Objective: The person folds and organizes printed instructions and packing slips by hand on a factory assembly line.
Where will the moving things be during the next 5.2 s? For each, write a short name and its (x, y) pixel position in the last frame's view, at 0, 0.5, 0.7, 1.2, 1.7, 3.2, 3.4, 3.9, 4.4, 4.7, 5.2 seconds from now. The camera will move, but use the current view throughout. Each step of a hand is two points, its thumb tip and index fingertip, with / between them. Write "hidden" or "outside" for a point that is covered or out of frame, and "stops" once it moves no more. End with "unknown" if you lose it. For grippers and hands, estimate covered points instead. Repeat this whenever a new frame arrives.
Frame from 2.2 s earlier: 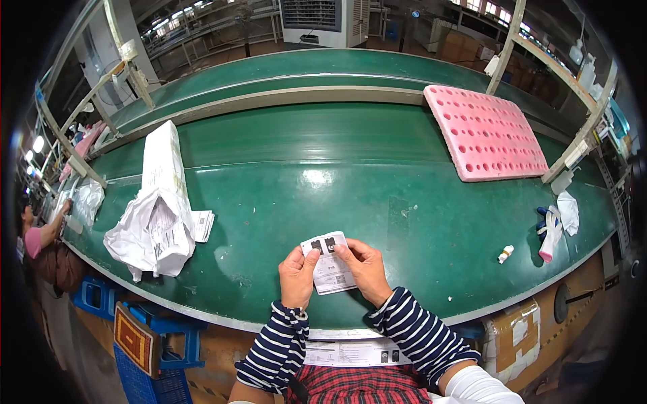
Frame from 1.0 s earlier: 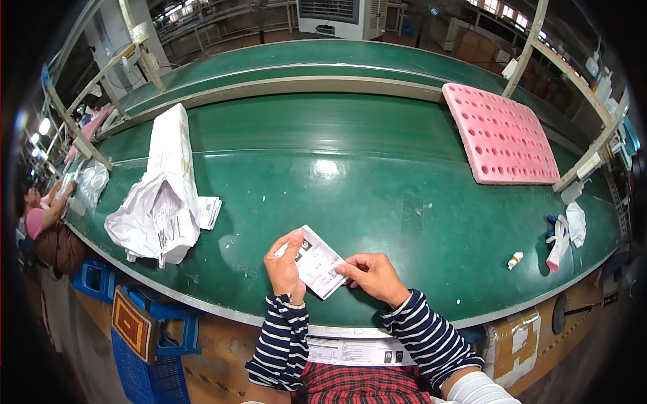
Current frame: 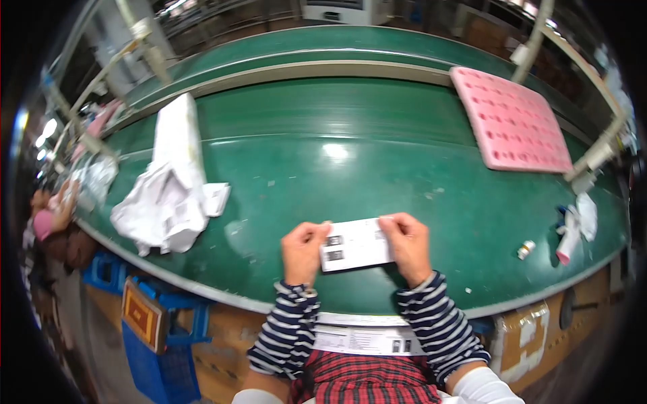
stack of folded instruction leaflets: (357, 244) (366, 225) (367, 221) (366, 228) (364, 209) (378, 235) (377, 240) (368, 225) (386, 207) (377, 201) (381, 202)
small bunch of folded leaflets: (214, 199) (213, 198) (214, 197) (248, 197) (385, 219) hidden hidden hidden hidden hidden hidden
left hand: (326, 223)/(328, 233) (229, 206)/(217, 192) (223, 207)/(221, 206) (259, 213)/(255, 209) (380, 239)/(381, 234) (354, 217)/(353, 215) (357, 227)/(358, 221) (340, 215)/(339, 217) (372, 232)/(369, 227) (366, 225)/(365, 220) (370, 229)/(368, 229)
right hand: (382, 220)/(379, 223) (394, 209)/(393, 211) (396, 210)/(395, 212) (390, 211)/(394, 214) (394, 207)/(393, 205) (390, 213)/(384, 213) (388, 219)/(383, 218) (377, 222)/(374, 210) (399, 207)/(400, 198) (371, 222)/(365, 217) (383, 216)/(375, 212)

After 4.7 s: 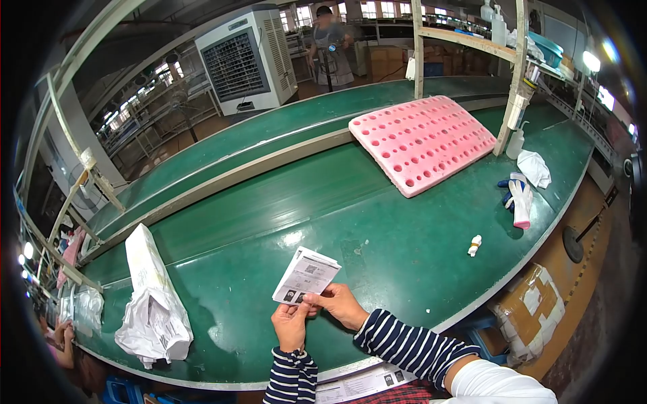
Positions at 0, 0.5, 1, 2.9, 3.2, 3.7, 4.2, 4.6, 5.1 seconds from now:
stack of folded instruction leaflets: (306, 278) (311, 277) (318, 277) (315, 278) (313, 279) (291, 283) (281, 281) stops
right hand: (306, 296)/(303, 293) (314, 288)/(310, 286) (333, 265)/(326, 266) (329, 268)/(323, 270) (327, 271)/(323, 270) (327, 271)/(328, 271) (325, 277)/(328, 275) (325, 283)/(325, 283) (324, 285)/(324, 285)

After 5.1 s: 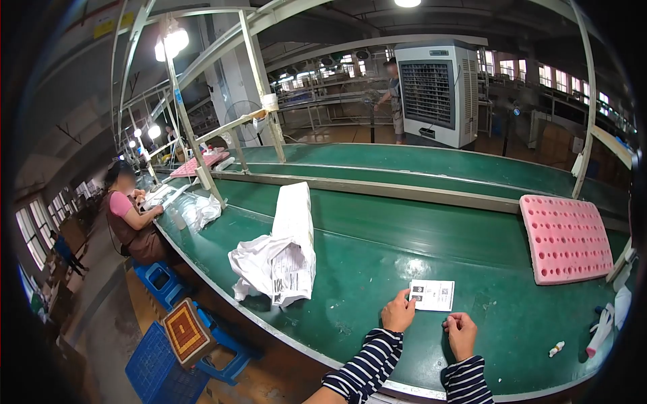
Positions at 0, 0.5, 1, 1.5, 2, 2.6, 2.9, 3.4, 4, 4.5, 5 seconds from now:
left hand: (414, 300)/(408, 291) (417, 304)/(417, 299) (421, 306)/(421, 302) (422, 308)/(421, 303) (422, 308)/(421, 304) (423, 309)/(424, 304) (432, 315)/(430, 308) (436, 314)/(436, 301) (428, 306)/(427, 291) (426, 319)/(432, 302) (430, 308)/(422, 297)
right hand: (450, 318)/(449, 318) (449, 319)/(448, 319) (448, 319)/(448, 319) (448, 318)/(447, 319) (448, 318)/(447, 319) (447, 319)/(446, 319) (446, 319)/(446, 319) outside/(424, 400) outside outside/(432, 403) outside

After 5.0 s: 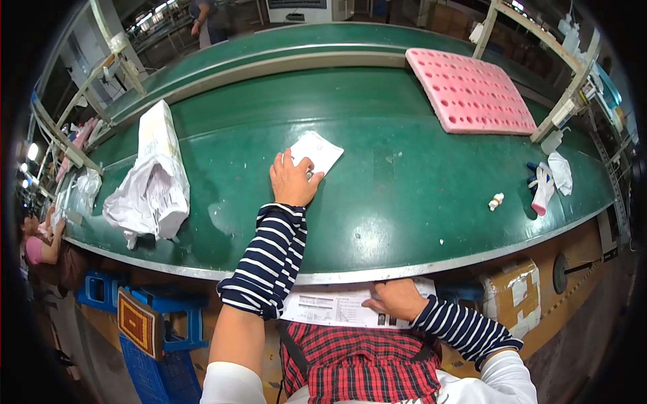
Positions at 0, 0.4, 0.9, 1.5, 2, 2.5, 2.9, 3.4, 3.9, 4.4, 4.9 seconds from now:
stack of folded instruction leaflets: (313, 157) (301, 143) (286, 144) (284, 142) (283, 141) (283, 140) (278, 141) (274, 144) (265, 146) stops
stack of long unfolded instruction sheets: (350, 306) (339, 306) (252, 192) (350, 95) outside (345, 91) (338, 98) (334, 95) (334, 99) (335, 101) (354, 91)
left hand: (321, 175)/(308, 166) (309, 163)/(296, 150) (290, 162)/(282, 148) (287, 160)/(279, 143) (287, 159)/(279, 142) (287, 157)/(277, 143) (285, 157)/(273, 144) (281, 157)/(268, 147) (357, 156)/(344, 131) (360, 158)/(345, 129) (317, 135)/(303, 123)
right hand: (367, 304)/(381, 289) (371, 314)/(379, 298) (353, 122)/(345, 115) (350, 81)/(355, 90) outside (347, 70)/(347, 76) (343, 85)/(348, 87) (337, 119)/(342, 103) (353, 80)/(367, 82) (338, 58)/(339, 59) (375, 39)/(371, 42)

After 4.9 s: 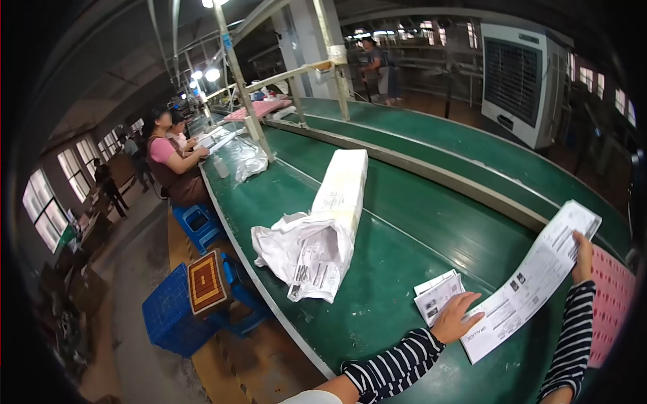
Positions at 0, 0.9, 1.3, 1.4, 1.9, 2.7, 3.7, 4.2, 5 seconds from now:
stack of long unfolded instruction sheets: (532, 286) (518, 313) (515, 314) (514, 314) (519, 314) (585, 319) (512, 316) (486, 348) (476, 350)
left hand: (480, 317)/(478, 296) (472, 308)/(473, 296) (489, 333)/(488, 313) (487, 333)/(484, 311) (491, 358)/(498, 322) (502, 358)/(505, 342) (477, 356)/(476, 331) (428, 391)/(432, 368) (445, 302)/(448, 281)
right hand: (575, 233)/(571, 231) (567, 292)/(561, 285) (567, 292)/(562, 286) (568, 292)/(563, 285) (576, 290)/(574, 286) unknown

